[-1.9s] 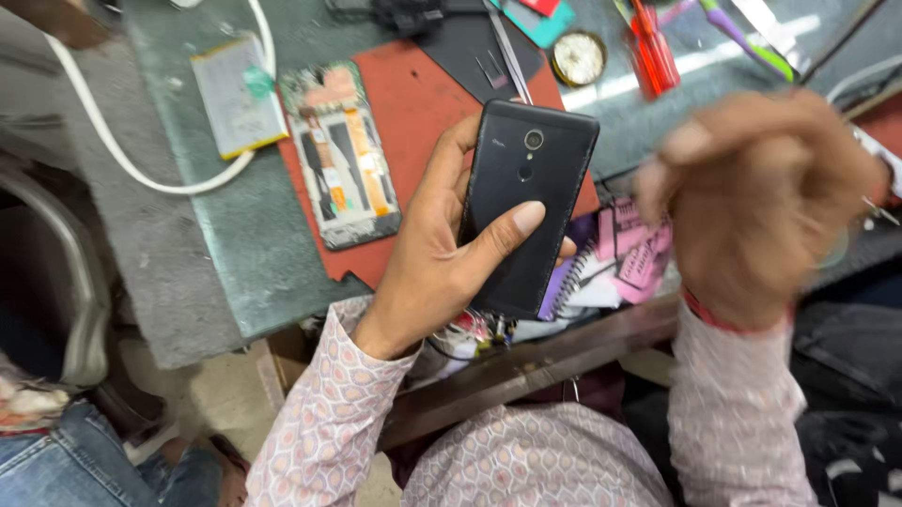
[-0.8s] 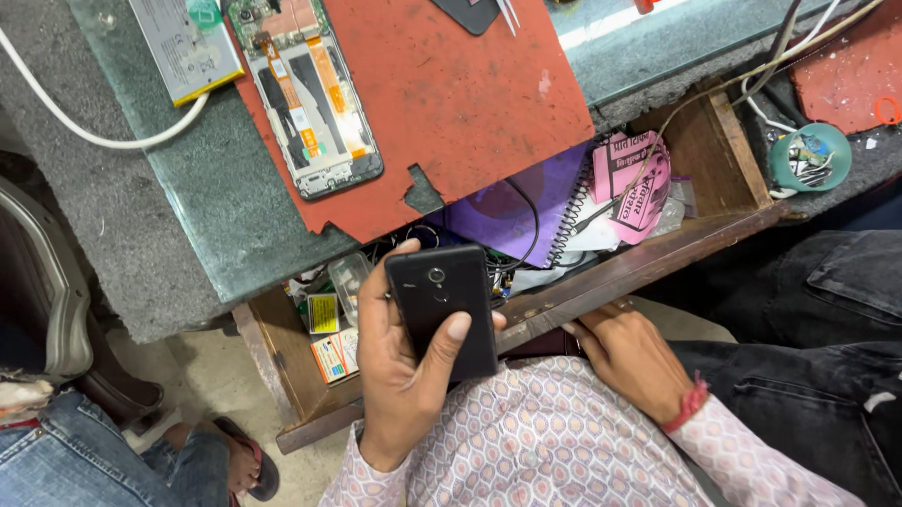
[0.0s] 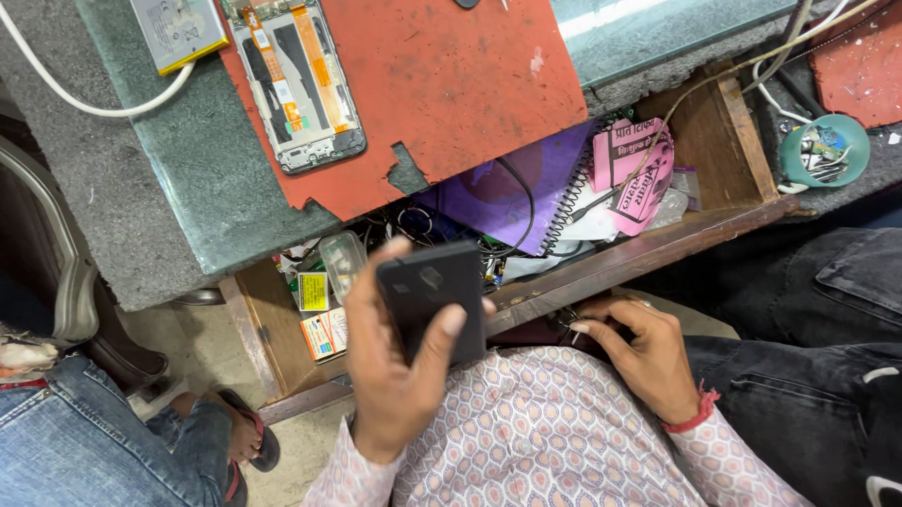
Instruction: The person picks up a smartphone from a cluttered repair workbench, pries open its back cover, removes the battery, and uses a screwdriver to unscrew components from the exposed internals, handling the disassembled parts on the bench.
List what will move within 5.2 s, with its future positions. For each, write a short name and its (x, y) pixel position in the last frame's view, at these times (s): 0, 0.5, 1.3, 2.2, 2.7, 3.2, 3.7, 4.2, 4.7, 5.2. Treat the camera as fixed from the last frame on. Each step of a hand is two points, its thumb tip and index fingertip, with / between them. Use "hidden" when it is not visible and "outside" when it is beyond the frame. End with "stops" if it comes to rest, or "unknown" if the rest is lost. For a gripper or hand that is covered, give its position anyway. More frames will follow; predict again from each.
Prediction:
black smartphone: (434, 306) (572, 354) (601, 377) (638, 396) (667, 407) (670, 407) (677, 404) (706, 406) (768, 400) (755, 401)
bunch of keys: (567, 324) (598, 368) (630, 401) (756, 464) (798, 471) (776, 459) (767, 447) (774, 443) (791, 439) (820, 448)
left hand: (458, 309)/(409, 243) (569, 376)/(583, 307) (602, 393)/(609, 314) (674, 393)/(631, 372) (706, 389)/(678, 340) (709, 385)/(682, 340) (717, 388)/(683, 336) (736, 401)/(695, 319) (787, 417)/(758, 304) (773, 408)/(745, 290)
right hand: (585, 325)/(586, 313) (614, 377)/(598, 357) (641, 400)/(626, 383) (745, 455)/(708, 429) (789, 452)/(732, 424) (766, 443)/(718, 419) (760, 431)/(715, 410) (770, 429)/(757, 402) (782, 423)/(824, 418) (794, 416)/(872, 441)

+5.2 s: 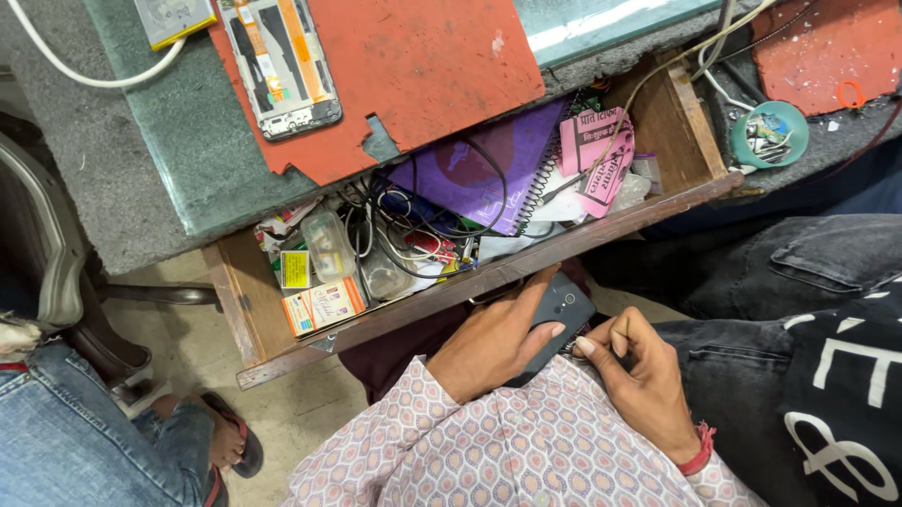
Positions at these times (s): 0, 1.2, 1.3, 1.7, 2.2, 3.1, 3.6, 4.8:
black smartphone: (547, 327) (309, 17) (298, 8) outside outside outside outside outside
bunch of keys: (575, 351) (543, 299) (543, 299) hidden hidden hidden hidden hidden
left hand: (555, 330)/(546, 255) outside outside outside outside outside outside outside
right hand: (586, 342)/(623, 353) (536, 131)/(545, 99) (483, 49)/(491, 3) outside outside outside outside outside

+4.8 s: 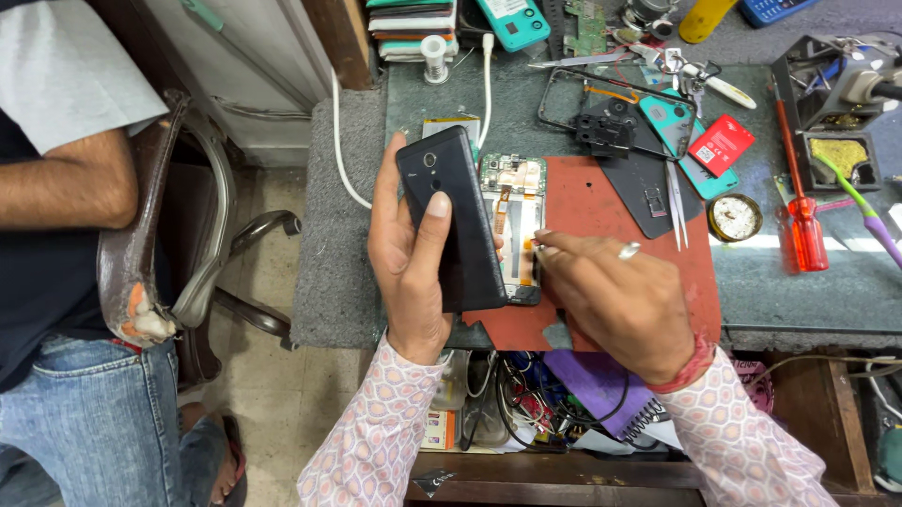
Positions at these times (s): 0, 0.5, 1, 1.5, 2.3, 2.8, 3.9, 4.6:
black smartphone: (452, 220) (453, 218) (537, 276) (638, 187) (585, 194) (587, 195) (652, 227) (674, 257)
left hand: (440, 198)/(399, 133) (442, 200)/(399, 135) (524, 255)/(502, 153) (611, 258)/(508, 127) (615, 206)/(560, 90) (624, 218)/(571, 98) (664, 287)/(684, 179) (678, 319)/(753, 228)
right hand: (552, 273)/(551, 254) (571, 247)/(552, 228) (597, 253)/(572, 228) (634, 238)/(654, 232) (637, 267)/(626, 243) (635, 275)/(625, 249) (690, 245)/(705, 224) (746, 307)/(732, 259)

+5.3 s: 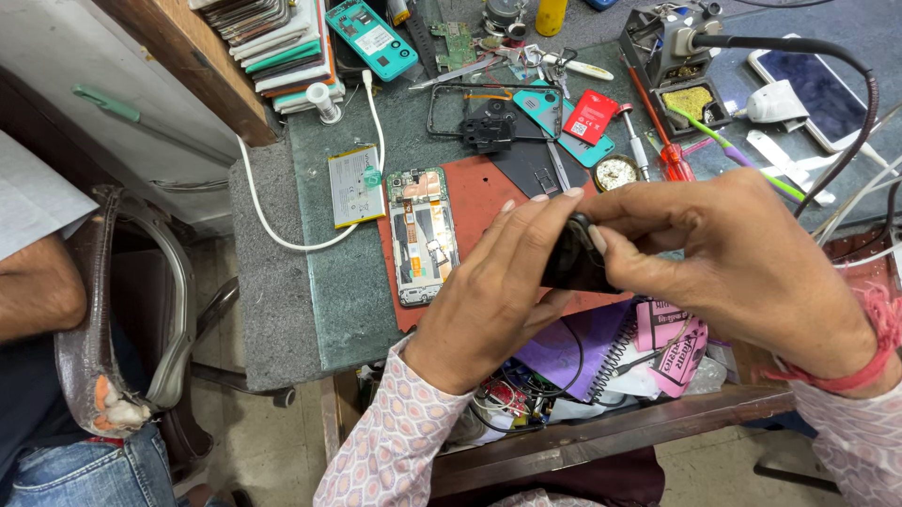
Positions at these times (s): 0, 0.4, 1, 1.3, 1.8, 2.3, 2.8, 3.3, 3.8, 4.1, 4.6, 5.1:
black smartphone: (575, 256) (591, 255) (478, 204) (472, 206) (506, 227) (508, 229) (433, 196) (445, 199) (448, 200) (458, 204) (472, 191) (468, 197)
left hand: (570, 297)/(569, 190) (574, 289)/(574, 186) (488, 211)/(424, 144) (497, 223)/(415, 145) (520, 269)/(492, 175) (543, 278)/(509, 195) (452, 209)/(361, 143) (460, 211)/(374, 148) (464, 213)/(380, 149) (473, 216)/(385, 150) (519, 259)/(412, 157) (511, 264)/(411, 157)
right hand: (604, 247)/(582, 208) (627, 227)/(613, 213) (540, 255)/(536, 227) (535, 266)/(533, 247) (533, 258)/(536, 230) (543, 216)/(541, 196) (528, 254)/(505, 222) (522, 252)/(508, 219) (529, 252)/(512, 221) (530, 255)/(517, 227) (530, 250)/(526, 218) (523, 258)/(521, 221)

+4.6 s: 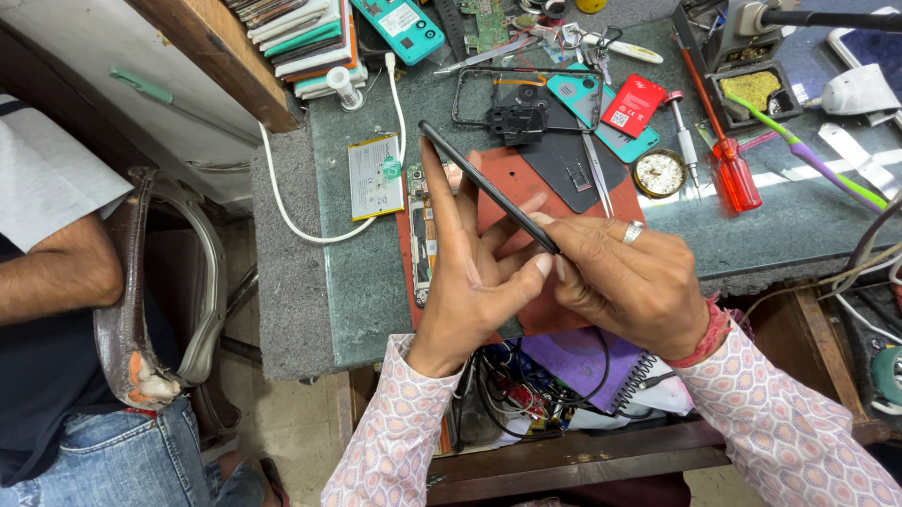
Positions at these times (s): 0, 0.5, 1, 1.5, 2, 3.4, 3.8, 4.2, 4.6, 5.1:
black smartphone: (489, 189) (485, 195) (484, 197) (488, 187) (481, 186) (486, 189) (483, 190) (496, 191) (508, 188) (556, 179)
left hand: (539, 265)/(426, 148) (529, 270)/(426, 148) (529, 277)/(428, 149) (552, 253)/(435, 142) (539, 248)/(431, 139) (533, 242)/(429, 144) (538, 245)/(427, 144) (558, 256)/(431, 146) (563, 259)/(474, 147) (584, 249)/(509, 119)
right hand: (551, 257)/(548, 222) (542, 265)/(542, 225) (541, 268)/(542, 230) (564, 251)/(553, 215) (564, 256)/(541, 206) (573, 251)/(546, 205) (576, 248)/(547, 201) (575, 255)/(550, 203) (576, 258)/(551, 197) (602, 210)/(596, 149)

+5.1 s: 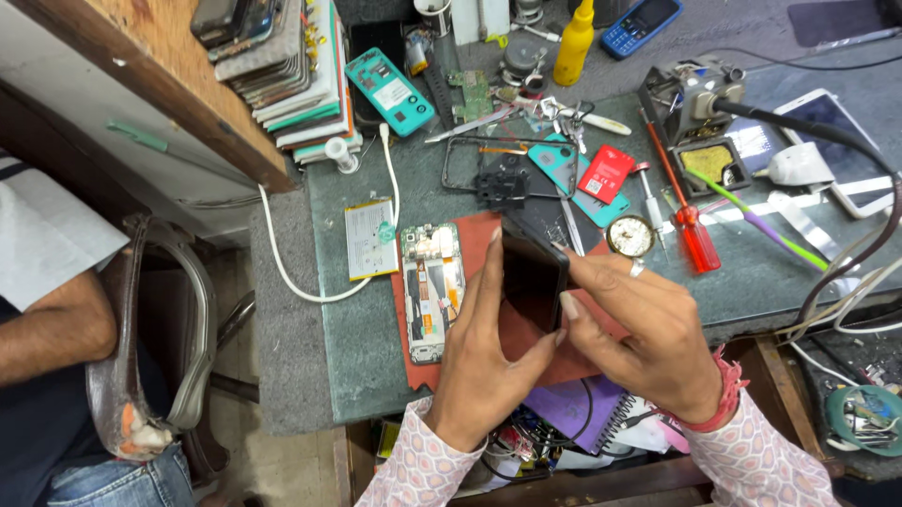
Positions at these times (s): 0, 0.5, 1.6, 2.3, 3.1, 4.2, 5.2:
black smartphone: (533, 276) (536, 260) (537, 294) (548, 302) (525, 323) (540, 348) (540, 314)
left hand: (559, 332)/(492, 227) (557, 321)/(494, 218) (569, 373)/(503, 254) (564, 392)/(517, 267) (540, 397)/(534, 298) (550, 440)/(541, 333) (521, 357)/(524, 306)
right hand: (572, 304)/(565, 257) (569, 281)/(570, 225) (568, 310)/(565, 247) (563, 345)/(571, 270) (529, 378)/(544, 288) (539, 408)/(551, 297) (577, 341)/(577, 318)

